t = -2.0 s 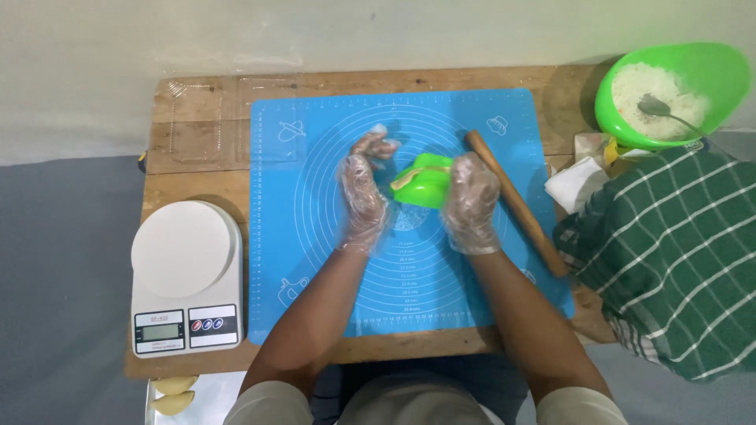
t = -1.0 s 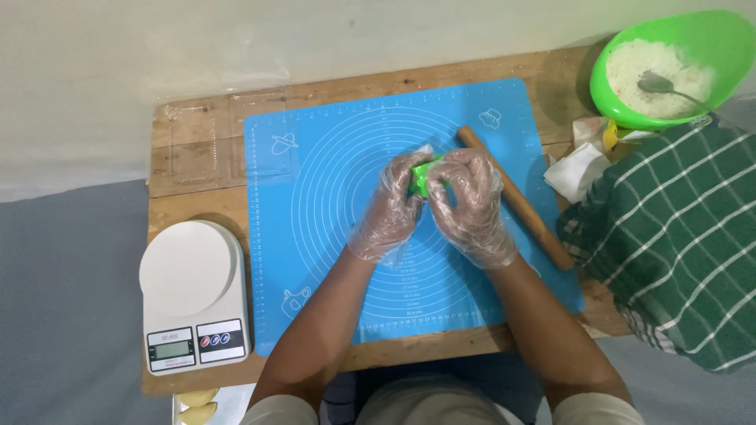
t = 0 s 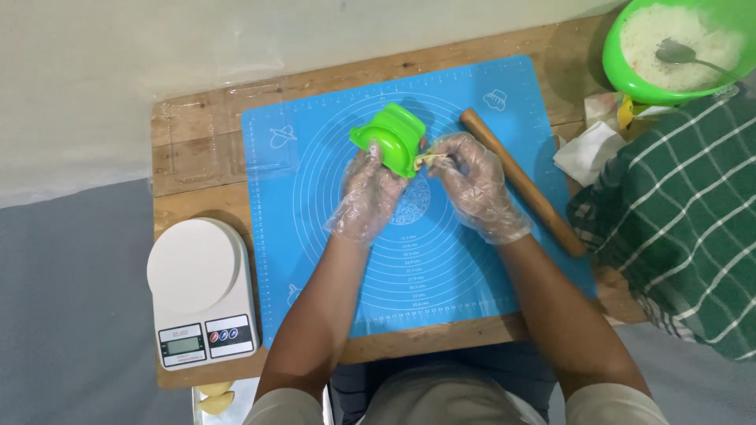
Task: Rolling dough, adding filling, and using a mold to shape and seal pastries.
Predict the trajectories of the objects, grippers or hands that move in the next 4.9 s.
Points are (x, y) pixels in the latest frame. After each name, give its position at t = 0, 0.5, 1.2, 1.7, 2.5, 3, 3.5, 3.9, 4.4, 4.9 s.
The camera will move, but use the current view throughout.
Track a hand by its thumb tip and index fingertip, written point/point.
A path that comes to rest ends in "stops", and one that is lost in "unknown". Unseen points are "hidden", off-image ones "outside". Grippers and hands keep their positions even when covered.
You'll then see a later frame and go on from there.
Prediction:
green plastic pastry mold: (390, 139) (389, 138) (377, 133) (389, 137) (397, 141) (401, 144) (417, 163) (420, 164) (410, 176) (432, 183)
strip of excess dough: (425, 159) (431, 159) (445, 156) (460, 147) (447, 156) (439, 161) hidden hidden hidden hidden
left hand: (378, 136)/(383, 126) (379, 141)/(378, 128) (368, 137)/(370, 128) (381, 139)/(375, 129) (386, 140)/(378, 125) (397, 150)/(384, 134) (408, 149)/(410, 138) (401, 145)/(401, 137) (362, 151)/(370, 147) (413, 174)/(395, 166)
right hand: (433, 157)/(431, 152) (412, 164)/(420, 136) (430, 166)/(429, 147) (437, 158)/(444, 129) (447, 152)/(451, 135) (416, 169)/(419, 149) (423, 174)/(425, 166) (422, 173)/(424, 163) (415, 175)/(424, 155) (427, 161)/(437, 168)

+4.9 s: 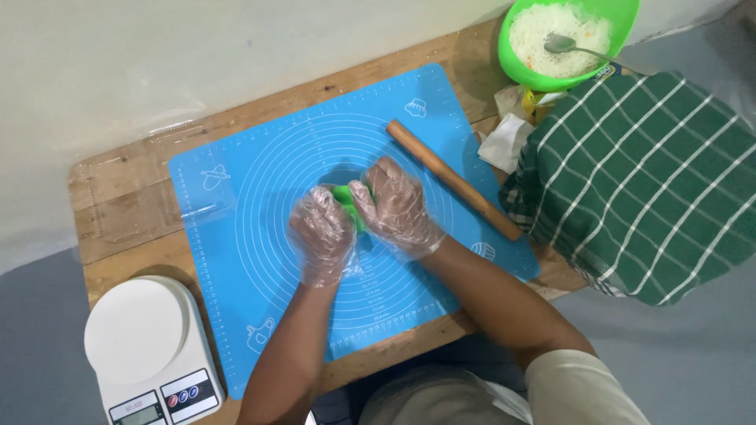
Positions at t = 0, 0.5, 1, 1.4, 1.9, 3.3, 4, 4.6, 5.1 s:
green checked cloth: (633, 185) (633, 185) (633, 185) (633, 185) (633, 185) (666, 189) (673, 184) (654, 181) (639, 190)
left hand: (339, 196)/(322, 192) (313, 186)/(309, 185) (312, 176)/(309, 207) (316, 174)/(310, 204) (326, 165)/(315, 188) (541, 206)/(561, 190) (562, 213)/(581, 207) (538, 221)/(548, 209) (541, 248)/(538, 257)
right hand: (353, 181)/(367, 184) (381, 161)/(378, 155) (377, 158)/(367, 158) (375, 160)/(363, 144) (398, 149)/(399, 140) (528, 250)/(538, 235) (561, 260)/(571, 247) (611, 263)/(622, 258) (599, 313)/(613, 323)

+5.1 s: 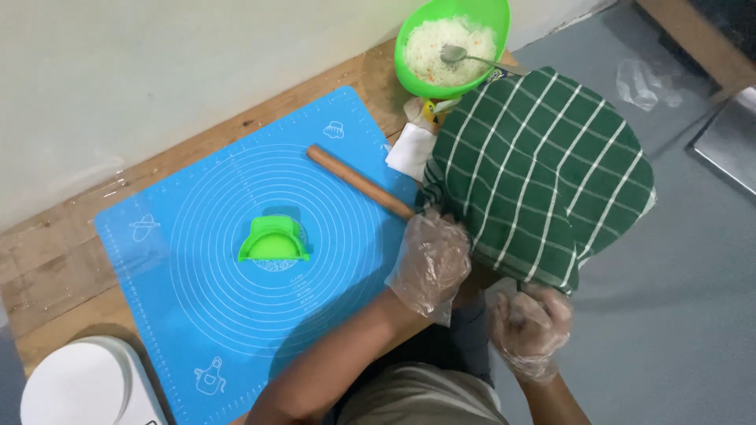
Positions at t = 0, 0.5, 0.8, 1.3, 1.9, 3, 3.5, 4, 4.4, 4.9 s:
green plastic pastry mold: (274, 240) (274, 240) (274, 240) (281, 238) (257, 225) (242, 233) (241, 235) (244, 231) (244, 233) (257, 220)
half-moon filled pastry: hidden hidden hidden hidden hidden hidden hidden hidden (224, 243) (247, 225)
left hand: (457, 244)/(456, 252) (456, 229)/(450, 236) (434, 236)/(436, 206) (316, 262)/(237, 228) (272, 247)/(186, 218) (245, 244)/(186, 213) (250, 249)/(179, 216) (256, 253)/(187, 215) (247, 267)/(190, 214) (222, 258)/(196, 210)
right hand: (510, 295)/(521, 303) (518, 279)/(516, 273) (486, 308)/(484, 288) (295, 237)/(299, 207) (263, 231)/(259, 188) (252, 251)/(239, 223) (256, 243)/(252, 234) (250, 241)/(240, 236) (252, 238)/(250, 230) (279, 202)/(278, 197)

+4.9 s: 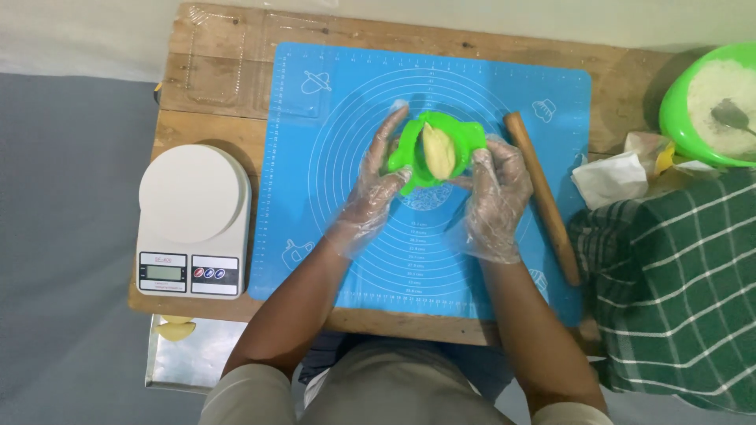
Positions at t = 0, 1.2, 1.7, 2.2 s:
green plastic pastry mold: (433, 150) (430, 138) (438, 141) (428, 119)
half-moon filled pastry: (438, 152) (425, 162) (363, 173) (91, 354)
left hand: (407, 170)/(399, 105) (427, 168)/(422, 142) (332, 176)/(345, 142) (117, 348)/(27, 340)
right hand: (482, 151)/(482, 145) (452, 166)/(461, 157) (476, 157)/(482, 152) (451, 125)/(428, 102)

